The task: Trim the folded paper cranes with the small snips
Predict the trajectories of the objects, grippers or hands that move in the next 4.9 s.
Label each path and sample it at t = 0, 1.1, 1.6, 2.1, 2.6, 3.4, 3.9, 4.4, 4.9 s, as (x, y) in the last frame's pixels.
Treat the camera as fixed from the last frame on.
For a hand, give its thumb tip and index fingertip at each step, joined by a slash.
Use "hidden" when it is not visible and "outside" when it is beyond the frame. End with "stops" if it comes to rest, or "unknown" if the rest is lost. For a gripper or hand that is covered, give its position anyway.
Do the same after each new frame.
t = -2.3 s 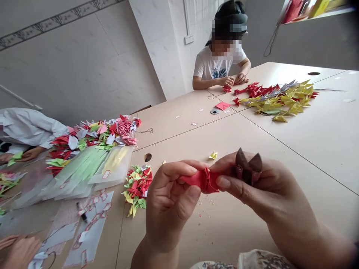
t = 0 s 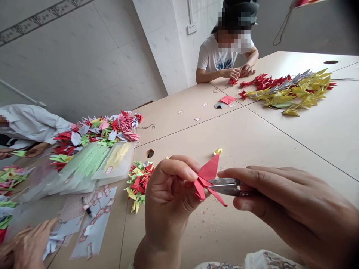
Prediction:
small metal snips: (233, 188) (237, 191) (237, 189) (238, 190) (242, 190) (241, 192) (239, 192) (239, 197) (240, 197)
red paper crane: (206, 179) (208, 181) (210, 182) (210, 181) (213, 184) (212, 191) (209, 194) (211, 197) (211, 199)
left hand: (214, 198)/(198, 184) (220, 202)/(201, 184) (216, 205)/(202, 181) (222, 206)/(203, 184) (216, 209)/(202, 183) (214, 179)/(206, 179) (215, 179)/(199, 183) (221, 184)/(195, 183) (231, 204)/(195, 179)
right hand: (233, 203)/(222, 198) (238, 203)/(217, 191) (242, 204)/(220, 187) (241, 203)/(220, 183) (244, 201)/(225, 184) (239, 207)/(222, 181) (236, 203)/(219, 186) (241, 207)/(220, 193) (242, 200)/(226, 200)

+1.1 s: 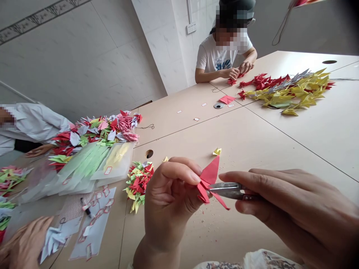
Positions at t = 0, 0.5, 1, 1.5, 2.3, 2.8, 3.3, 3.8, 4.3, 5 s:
red paper crane: (207, 182) (208, 183) (209, 182) (211, 185) (210, 192) (207, 195) (210, 198) (210, 200) (210, 196) (212, 192)
left hand: (218, 203)/(199, 185) (214, 206)/(200, 182) (220, 207)/(201, 185) (215, 210)/(201, 184) (212, 179)/(204, 180) (213, 180)/(197, 184) (219, 185)/(194, 184) (229, 205)/(194, 180) (226, 206)/(199, 194) (228, 212)/(196, 180)
right hand: (237, 203)/(216, 192) (241, 205)/(219, 188) (240, 204)/(219, 184) (243, 202)/(224, 184) (238, 208)/(221, 182) (234, 204)/(218, 186) (240, 208)/(219, 194) (240, 200)/(224, 200) (243, 205)/(227, 200) (244, 199)/(237, 207)

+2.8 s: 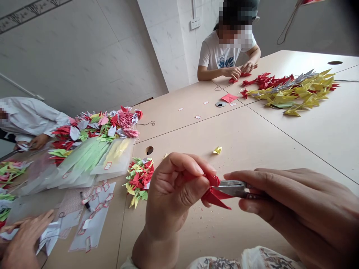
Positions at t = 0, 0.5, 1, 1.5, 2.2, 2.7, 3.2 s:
left hand: (216, 175)/(200, 179) (222, 181)/(196, 179) (232, 200)/(196, 175) (230, 201)/(200, 189) (232, 207)/(198, 175) (217, 203)/(199, 176) (223, 214)/(200, 179)
right hand: (235, 200)/(219, 183) (240, 205)/(220, 190) (241, 197)/(225, 197) (244, 202)/(227, 196) (245, 196)/(238, 203) (245, 208)/(223, 185) (241, 211)/(223, 192)

